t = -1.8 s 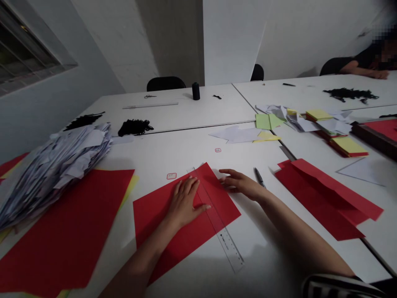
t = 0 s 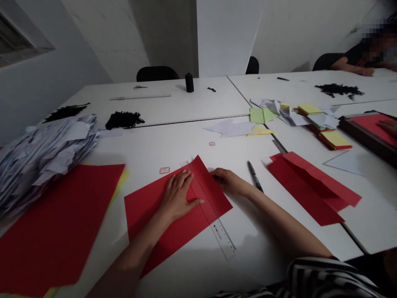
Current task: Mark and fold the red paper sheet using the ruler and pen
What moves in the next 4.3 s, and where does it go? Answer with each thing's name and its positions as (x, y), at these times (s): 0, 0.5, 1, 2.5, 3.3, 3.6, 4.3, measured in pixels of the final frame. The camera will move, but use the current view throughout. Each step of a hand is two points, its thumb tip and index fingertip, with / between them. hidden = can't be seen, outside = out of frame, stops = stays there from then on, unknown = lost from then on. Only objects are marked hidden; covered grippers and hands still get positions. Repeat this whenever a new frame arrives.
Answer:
red paper sheet: (178, 213) (178, 214) (178, 214) (172, 218) stops
clear plastic ruler: (207, 209) (207, 211) (206, 211) (214, 228) stops
left hand: (202, 200)/(195, 174) (202, 201)/(195, 175) (202, 202)/(195, 175) (195, 202)/(193, 181) (195, 205)/(192, 183) (193, 205)/(192, 182) (193, 204)/(191, 180)
right hand: (215, 184)/(206, 180) (215, 184)/(205, 181) (213, 185)/(203, 179) (233, 226)/(216, 219) (200, 180)/(197, 182) (193, 168)/(191, 170) (193, 169)/(187, 169)

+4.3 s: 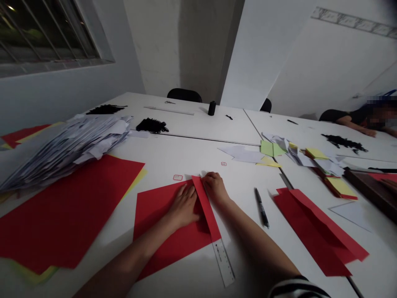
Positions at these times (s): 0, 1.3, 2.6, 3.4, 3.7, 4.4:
red paper sheet: (177, 223) (179, 206) (176, 225) stops
clear plastic ruler: (218, 247) (212, 239) (217, 252) (217, 250) (217, 249) (215, 247)
left hand: (200, 215)/(202, 191) (189, 207)/(194, 188) (199, 219)/(201, 193) (198, 216)/(201, 192) (199, 215)/(203, 191) (195, 212)/(200, 194)
right hand: (206, 182)/(200, 180) (222, 235)/(221, 236) (223, 229)/(218, 230) (205, 179)/(201, 180) stops

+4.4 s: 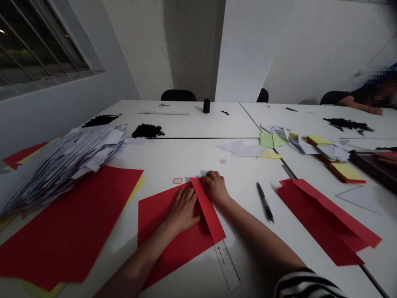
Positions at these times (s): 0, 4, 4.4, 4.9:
clear plastic ruler: (220, 248) (226, 253) stops

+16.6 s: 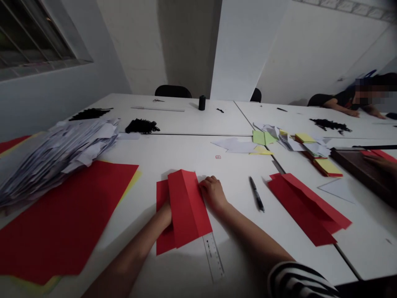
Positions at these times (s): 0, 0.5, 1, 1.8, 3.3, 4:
red paper sheet: (183, 209) (184, 209) (185, 209) (214, 198) stops
clear plastic ruler: hidden hidden (206, 242) (201, 224) (203, 219) (204, 220)
right hand: (202, 186)/(199, 188) (220, 238)/(214, 240) (208, 218)/(203, 204) (240, 203)/(234, 202) stops

